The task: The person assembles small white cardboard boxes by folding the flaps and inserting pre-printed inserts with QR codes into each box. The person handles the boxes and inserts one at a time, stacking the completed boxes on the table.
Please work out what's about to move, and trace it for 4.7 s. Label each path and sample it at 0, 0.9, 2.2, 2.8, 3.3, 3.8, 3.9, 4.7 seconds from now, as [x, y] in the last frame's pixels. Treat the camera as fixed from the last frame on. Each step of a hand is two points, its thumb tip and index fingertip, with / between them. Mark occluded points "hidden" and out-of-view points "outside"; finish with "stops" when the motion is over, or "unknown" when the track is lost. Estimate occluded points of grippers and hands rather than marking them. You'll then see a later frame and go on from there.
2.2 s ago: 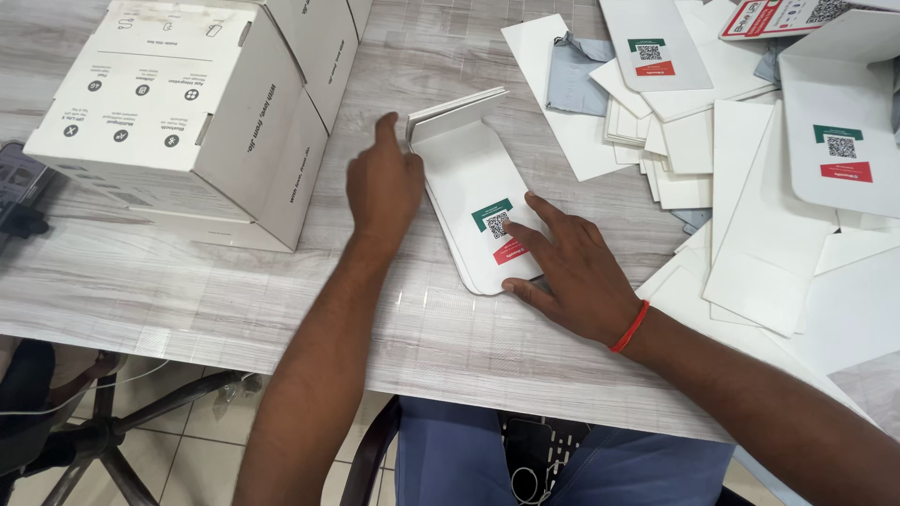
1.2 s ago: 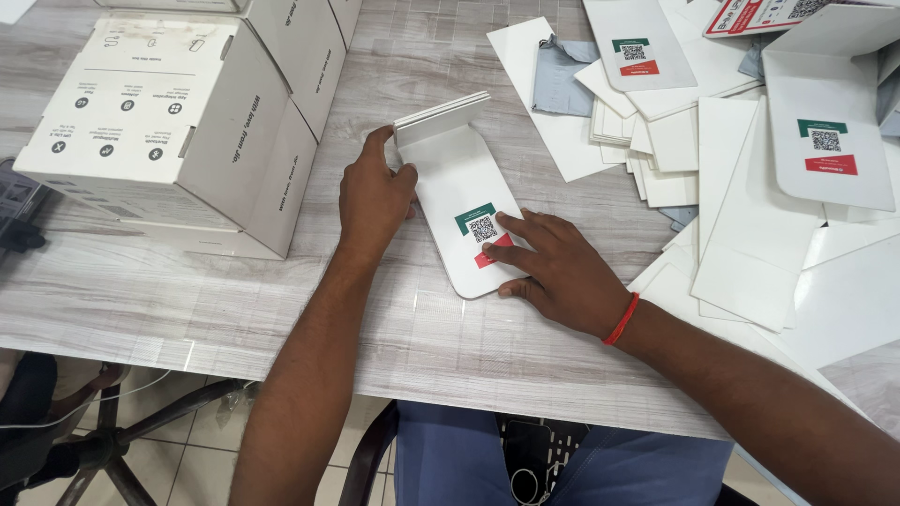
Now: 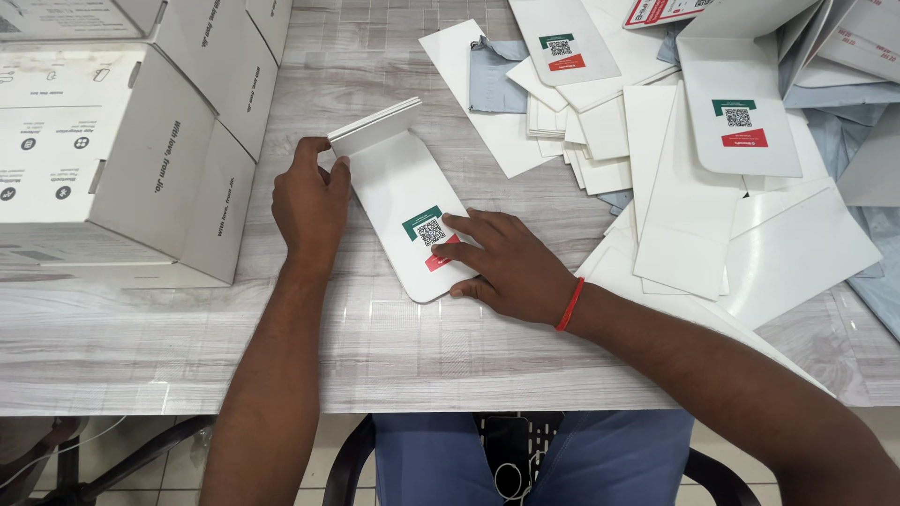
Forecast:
stack of folded white QR cards: [402, 205] [411, 207] [386, 162] [398, 205] stops
folded white QR card: [560, 34] [544, 25] [410, 241] [396, 217] [400, 210] stops
left hand: [344, 164]/[329, 149] [338, 154]/[327, 150] [324, 160]/[328, 148] [328, 166]/[327, 145] [334, 169]/[329, 140] stops
right hand: [451, 298]/[437, 252] [531, 82]/[566, 52] [441, 330]/[427, 304] [410, 321]/[403, 273] [429, 314]/[407, 282] [436, 312]/[407, 290] stops

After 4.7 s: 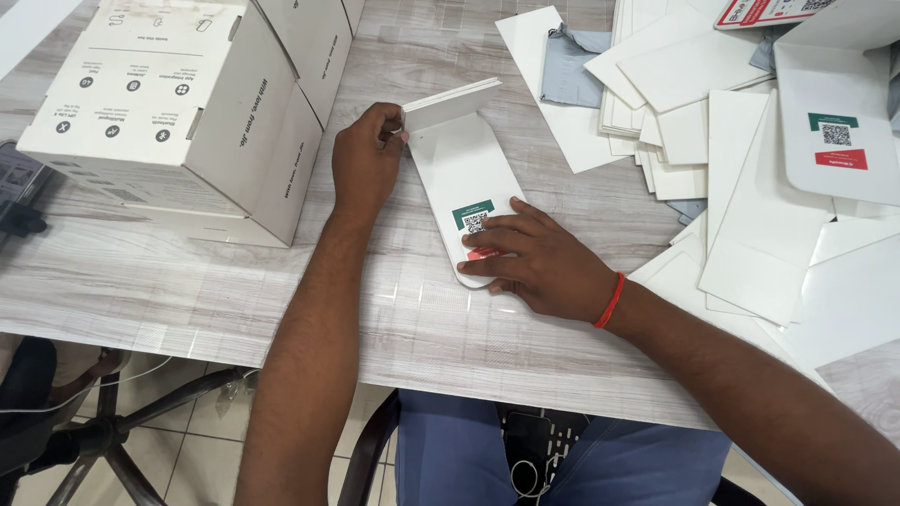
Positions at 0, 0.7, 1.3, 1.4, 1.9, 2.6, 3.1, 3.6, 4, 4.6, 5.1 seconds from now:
stack of folded white QR cards: [463, 186] [462, 184] [462, 183] [463, 183] [466, 188] [473, 190] [451, 184] [455, 136] [459, 173] [462, 180] [460, 185]
folded white QR card: [464, 187] [463, 186] [463, 184] [464, 185] [467, 189] [474, 191] [448, 199] hidden hidden hidden hidden
folded white QR card: [835, 103] [835, 103] [835, 103] [835, 103] [835, 103] [815, 65] [513, 214] [473, 219] [467, 205] [466, 200] [464, 191]
right hand: [492, 296]/[462, 272] [488, 296]/[462, 270] [489, 296]/[466, 270] [488, 296]/[472, 270] [726, 196]/[725, 131] [819, 177]/[829, 143] [570, 308]/[539, 284] [523, 305]/[481, 280] [514, 288]/[480, 265] [512, 284]/[477, 266] [498, 289]/[478, 258]

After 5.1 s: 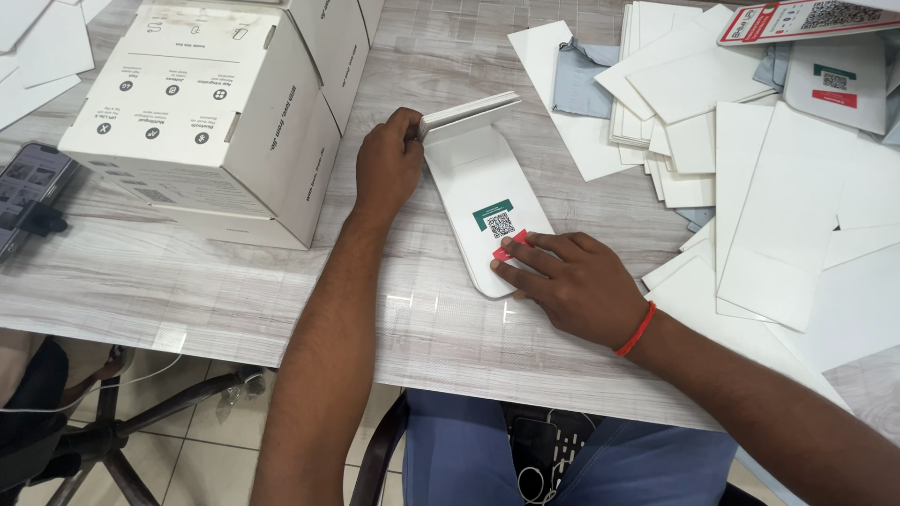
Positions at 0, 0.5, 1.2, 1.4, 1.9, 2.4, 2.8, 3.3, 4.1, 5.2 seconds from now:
left hand: [413, 143]/[420, 124] [426, 148]/[422, 123] [426, 174]/[418, 120] [431, 183]/[414, 117] [432, 177]/[422, 118] [428, 173]/[420, 120] [430, 145]/[421, 124] [426, 143]/[418, 133] [424, 142]/[408, 140] [428, 143]/[421, 128]
right hand: [516, 296]/[497, 266] [511, 294]/[490, 262] [515, 295]/[502, 239] [517, 297]/[502, 238] [519, 298]/[499, 248] [519, 298]/[500, 247] [516, 298]/[499, 247] [515, 296]/[503, 244] [539, 270]/[520, 233] [848, 28]/[846, 26]

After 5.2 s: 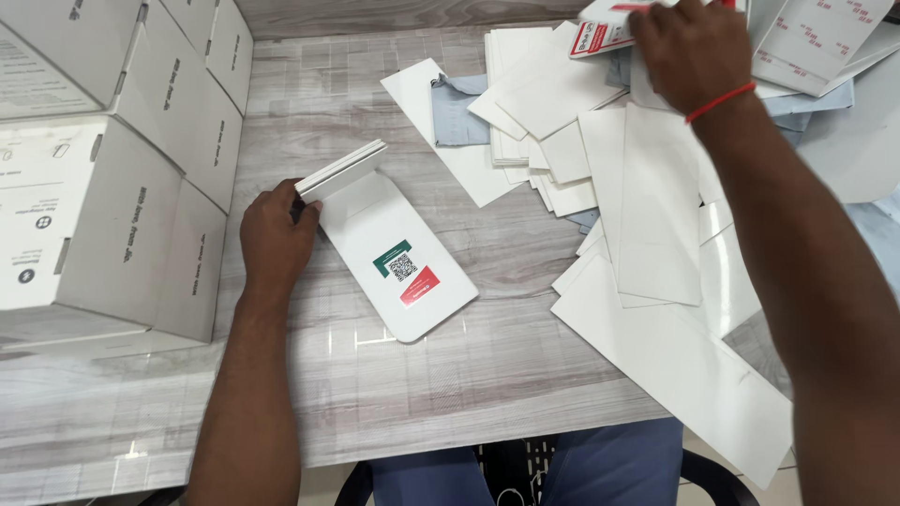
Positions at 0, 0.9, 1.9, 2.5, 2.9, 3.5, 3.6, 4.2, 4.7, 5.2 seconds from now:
folded white QR card: [630, 13] [498, 186] [381, 247] stops
left hand: [317, 206]/[307, 191] [311, 209]/[303, 185] [301, 217]/[305, 184] [318, 215]/[305, 184] stops
right hand: [661, 36]/[658, 34] [584, 279]/[609, 309] [458, 311]/[458, 303] [459, 317]/[460, 305] [458, 319]/[458, 305] [461, 315]/[461, 301] [461, 315]/[461, 301] [460, 315]/[458, 300] [450, 334]/[430, 293] [450, 331]/[429, 294]

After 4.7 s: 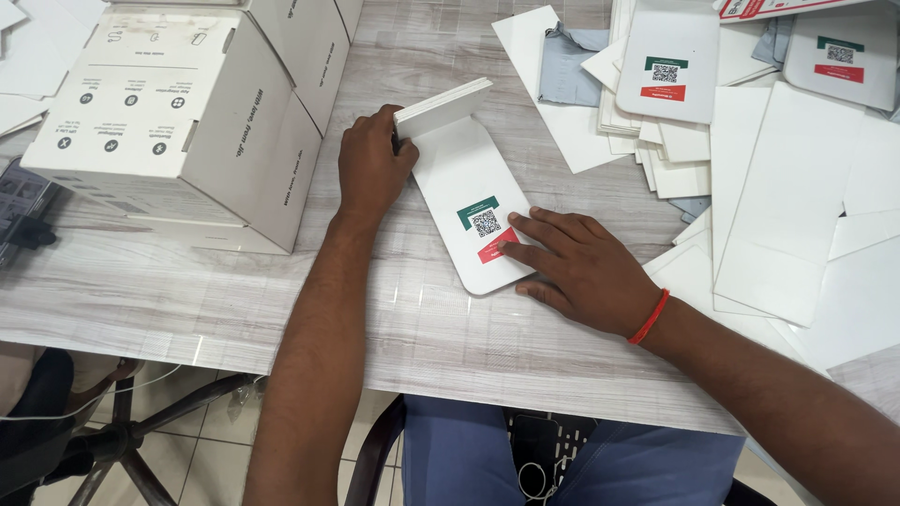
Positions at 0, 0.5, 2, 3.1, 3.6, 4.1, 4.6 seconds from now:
stack of folded white QR cards: [463, 191] [462, 192] [467, 190] [468, 192] [468, 190] [463, 191] [436, 158]
folded white QR card: [669, 53] [669, 53] [665, 44] [654, 31] [665, 6] [682, 113] [535, 220]
right hand: [518, 293]/[505, 248] [518, 289]/[504, 248] [634, 123]/[663, 74] [655, 110]/[657, 77] [686, 80]/[683, 55] [726, 214]/[742, 212] [557, 299]/[526, 280]

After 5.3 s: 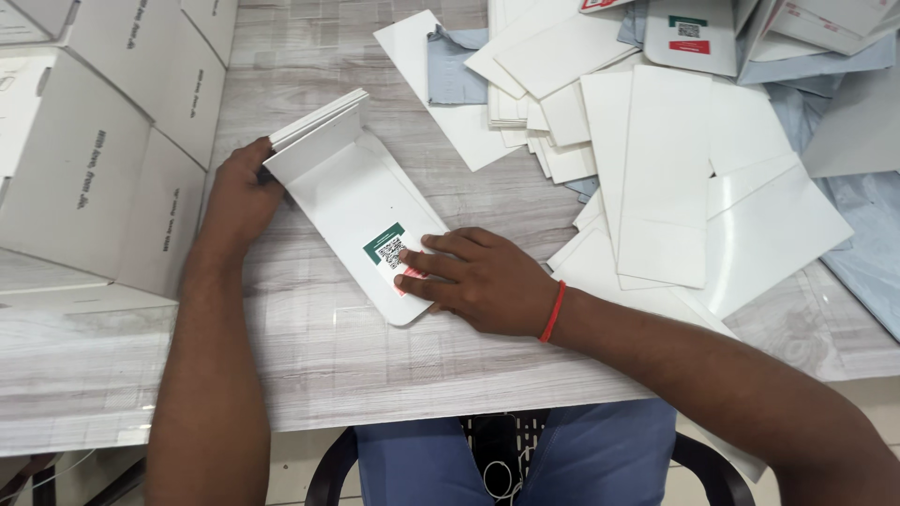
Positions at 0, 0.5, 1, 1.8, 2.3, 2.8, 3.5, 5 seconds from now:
folded white QR card: [689, 32] [689, 32] [689, 32] [689, 32] [689, 32] [689, 32] [689, 32] [716, 22]
left hand: [285, 179]/[290, 146] [299, 176]/[278, 140] [308, 168]/[291, 150] stops
right hand: [429, 305]/[399, 280] [423, 300]/[395, 276] [422, 301]/[396, 274] [422, 299]/[396, 271] [423, 299]/[393, 272] [424, 299]/[392, 272] [423, 298]/[393, 270] [711, 65]/[706, 60]

